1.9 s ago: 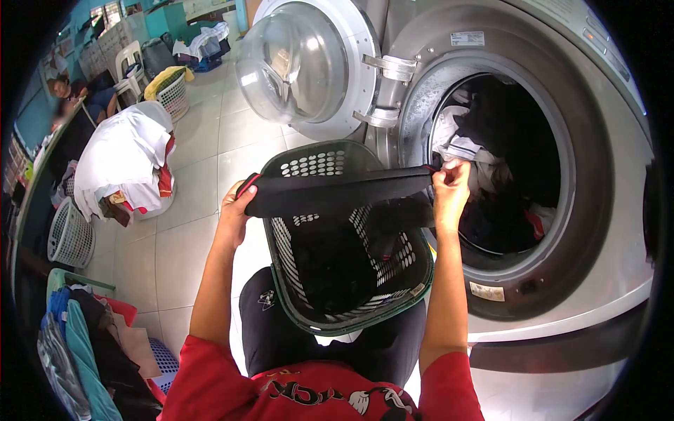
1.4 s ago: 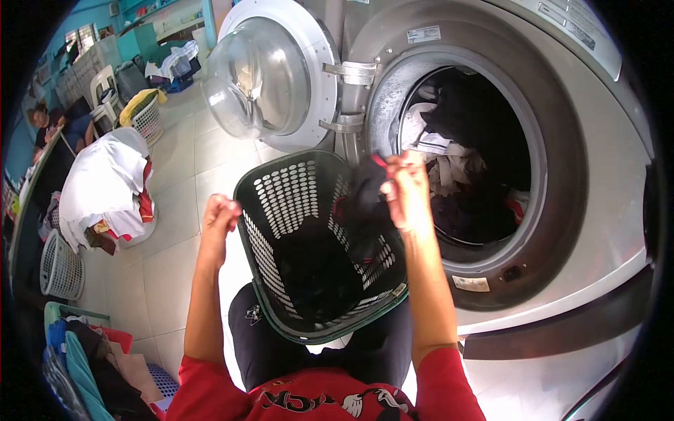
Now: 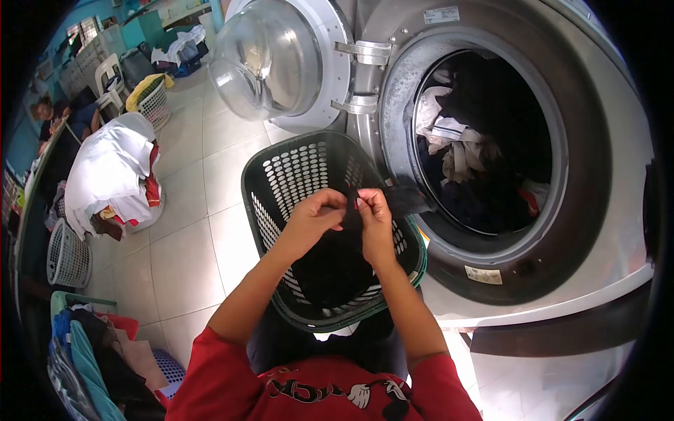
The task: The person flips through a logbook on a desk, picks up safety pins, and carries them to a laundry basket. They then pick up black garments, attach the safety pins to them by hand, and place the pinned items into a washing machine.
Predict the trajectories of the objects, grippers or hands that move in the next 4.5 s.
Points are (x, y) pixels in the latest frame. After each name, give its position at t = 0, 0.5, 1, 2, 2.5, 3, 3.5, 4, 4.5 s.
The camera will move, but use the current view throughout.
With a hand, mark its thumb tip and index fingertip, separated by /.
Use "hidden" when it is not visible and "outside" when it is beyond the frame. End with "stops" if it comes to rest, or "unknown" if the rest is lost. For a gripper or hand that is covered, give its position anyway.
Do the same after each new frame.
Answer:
black sock with red trim: (349, 223) (343, 224) (330, 222) (386, 208) (354, 235) stops
second black sock: (405, 200) (405, 200) (405, 200) (410, 185) (349, 205) (351, 215) (352, 218) (348, 213) (347, 216)
left hand: (343, 213)/(344, 203) (337, 213)/(337, 206) (302, 186)/(307, 185) (337, 203)/(344, 200) (356, 200)/(351, 192) (353, 197)/(353, 196) (357, 207)/(356, 199) (346, 203)/(343, 195) (346, 206)/(344, 198)
right hand: (355, 201)/(356, 197) (357, 204)/(361, 200) (370, 208)/(373, 204) (424, 188)/(440, 179) (365, 208)/(376, 183) (371, 201)/(373, 186) (370, 203)/(369, 198) (367, 200)/(367, 197) (365, 200)/(365, 198)

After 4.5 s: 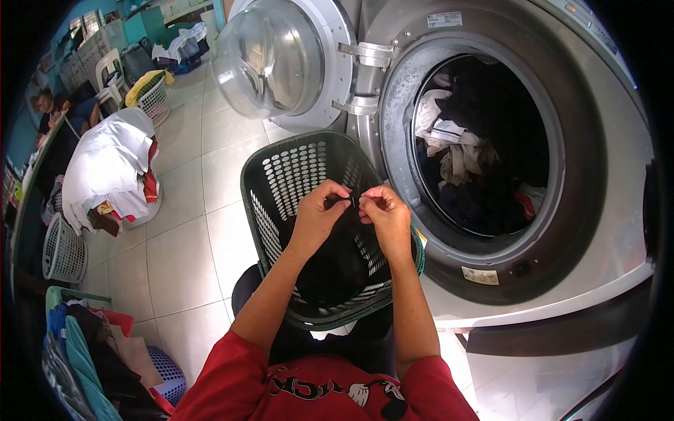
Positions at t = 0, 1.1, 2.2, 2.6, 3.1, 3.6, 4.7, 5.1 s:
black sock with red trim: (350, 232) (367, 218) (383, 229) (380, 232) (364, 229) (358, 231) stops
plain black sock: hidden hidden (324, 218) (336, 203) (341, 195) (343, 215) (343, 213) (345, 219)
left hand: (347, 204)/(345, 197) (336, 175)/(340, 172) (331, 234)/(323, 233) (336, 167)/(336, 166) (340, 174)/(337, 166) (350, 198)/(347, 190) (334, 196)/(341, 190) (343, 203)/(348, 197)
right hand: (365, 199)/(365, 197) (418, 195)/(419, 194) (419, 213)/(419, 213) (414, 213)/(414, 214) (376, 198)/(375, 196) (368, 202)/(367, 201) stops

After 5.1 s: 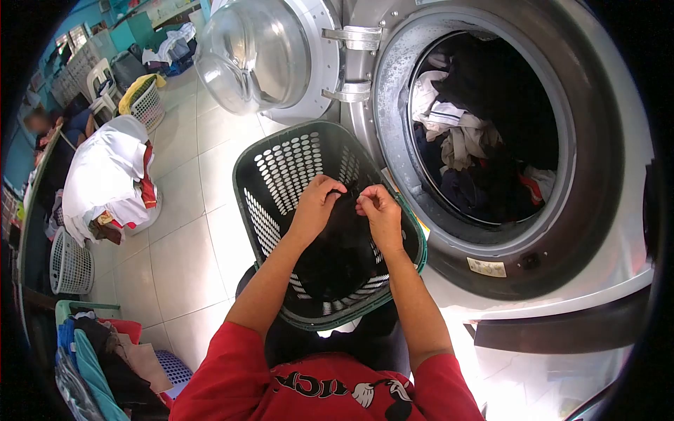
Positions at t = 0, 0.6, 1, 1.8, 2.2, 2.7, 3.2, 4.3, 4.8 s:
dark green laundry basket: (326, 227) (326, 227) (326, 227) (326, 227) (326, 227) (326, 227) (326, 227) (327, 229) (309, 233)
left hand: (337, 197)/(342, 190) (340, 196)/(345, 191) (337, 194)/(341, 188) (358, 211)/(351, 194) (359, 202)/(353, 187) (357, 201)/(353, 193) (356, 203)/(355, 197) (268, 189)/(267, 180) (273, 194)/(268, 185)
right hand: (362, 198)/(362, 197) (361, 200)/(361, 198) (361, 199)/(362, 197) (367, 194)/(368, 193) (368, 191)/(369, 190) (369, 191)/(368, 191) (370, 191)/(369, 193) (529, 154)/(533, 158) (385, 161)/(383, 153)

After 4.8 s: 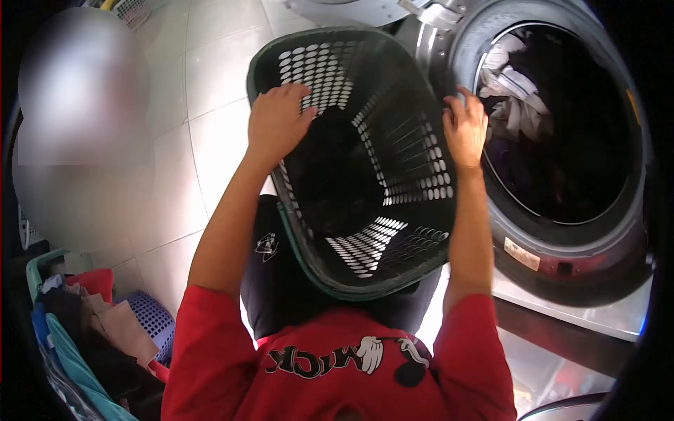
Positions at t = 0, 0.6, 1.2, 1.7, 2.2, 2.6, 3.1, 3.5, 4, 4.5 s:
small black garment: hidden hidden (342, 197) (368, 126) (383, 120) (388, 109) (390, 103) (377, 102) (390, 105) (375, 105)
dark green laundry basket: (353, 168) (344, 163) (357, 165) (381, 161) stops
left hand: (311, 107)/(304, 93) (323, 116)/(318, 103) (315, 115)/(311, 105) (375, 91)/(359, 101) (387, 101)/(379, 96) (353, 108)/(355, 95) (381, 85)/(378, 88) (365, 92)/(358, 84) (383, 97)/(374, 87) (364, 85)/(371, 84)
right hand: (461, 108)/(462, 99) (439, 116)/(436, 103) (364, 201)/(355, 200) (391, 98)/(381, 99) (397, 97)/(394, 100) (415, 89)/(405, 87) (414, 91)/(400, 89) (401, 95)/(392, 92) (408, 100)/(403, 94) (382, 107)/(378, 98)

